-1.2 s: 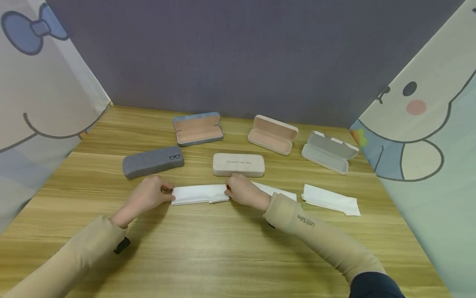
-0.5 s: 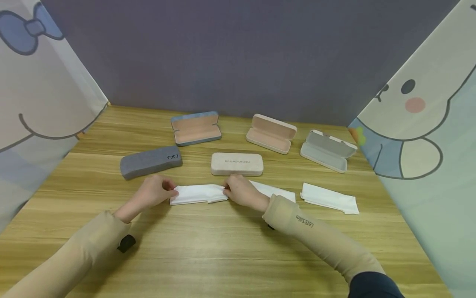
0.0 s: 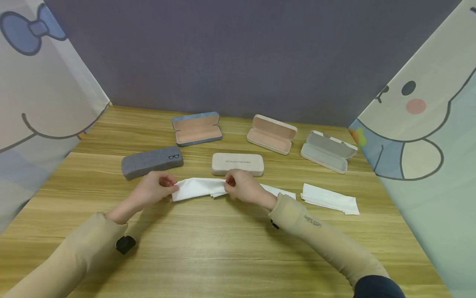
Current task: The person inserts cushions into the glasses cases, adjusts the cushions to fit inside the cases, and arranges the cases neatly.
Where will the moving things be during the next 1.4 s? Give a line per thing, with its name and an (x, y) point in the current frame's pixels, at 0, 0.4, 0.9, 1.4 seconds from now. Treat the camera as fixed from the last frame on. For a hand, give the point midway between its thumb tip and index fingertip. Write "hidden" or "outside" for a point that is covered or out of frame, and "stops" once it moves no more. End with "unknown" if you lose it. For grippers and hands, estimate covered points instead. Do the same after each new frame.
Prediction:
folded white cloth: (199, 188) (202, 170) (204, 146) (203, 131)
left hand: (173, 189) (171, 172) (174, 144) (174, 129)
right hand: (223, 187) (229, 166) (230, 142) (226, 127)

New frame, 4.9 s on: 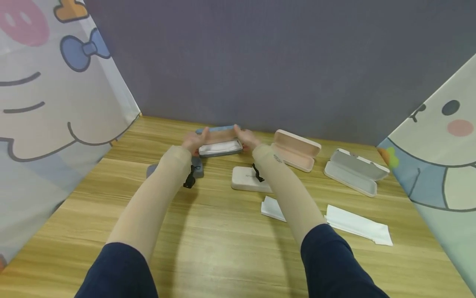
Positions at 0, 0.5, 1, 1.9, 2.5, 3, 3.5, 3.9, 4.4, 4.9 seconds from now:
blue glasses case with pink lining: (219, 142) (220, 142) (221, 142) (220, 143) (221, 144) (220, 144) (220, 145) (220, 145) (215, 145) (198, 146)
right hand: (236, 128) (235, 130) (236, 128) (234, 138) (235, 136) (235, 142) (235, 142) (236, 142) (232, 148) (215, 149)

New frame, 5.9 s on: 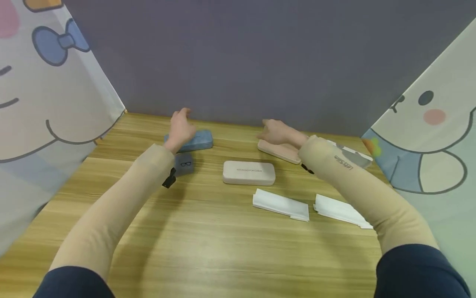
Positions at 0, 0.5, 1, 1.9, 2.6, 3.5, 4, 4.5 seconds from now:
folded white cloth: (281, 204) (281, 204) (281, 204) (278, 204) (280, 203) (281, 184) (284, 152) (285, 141)
left hand: (187, 117) (231, 122) (257, 150) (262, 197) (262, 203) (263, 184) (265, 149) (268, 132)
right hand: (259, 126) (309, 133) (327, 171) (307, 212) (306, 217) (311, 200) (316, 165) (311, 150)

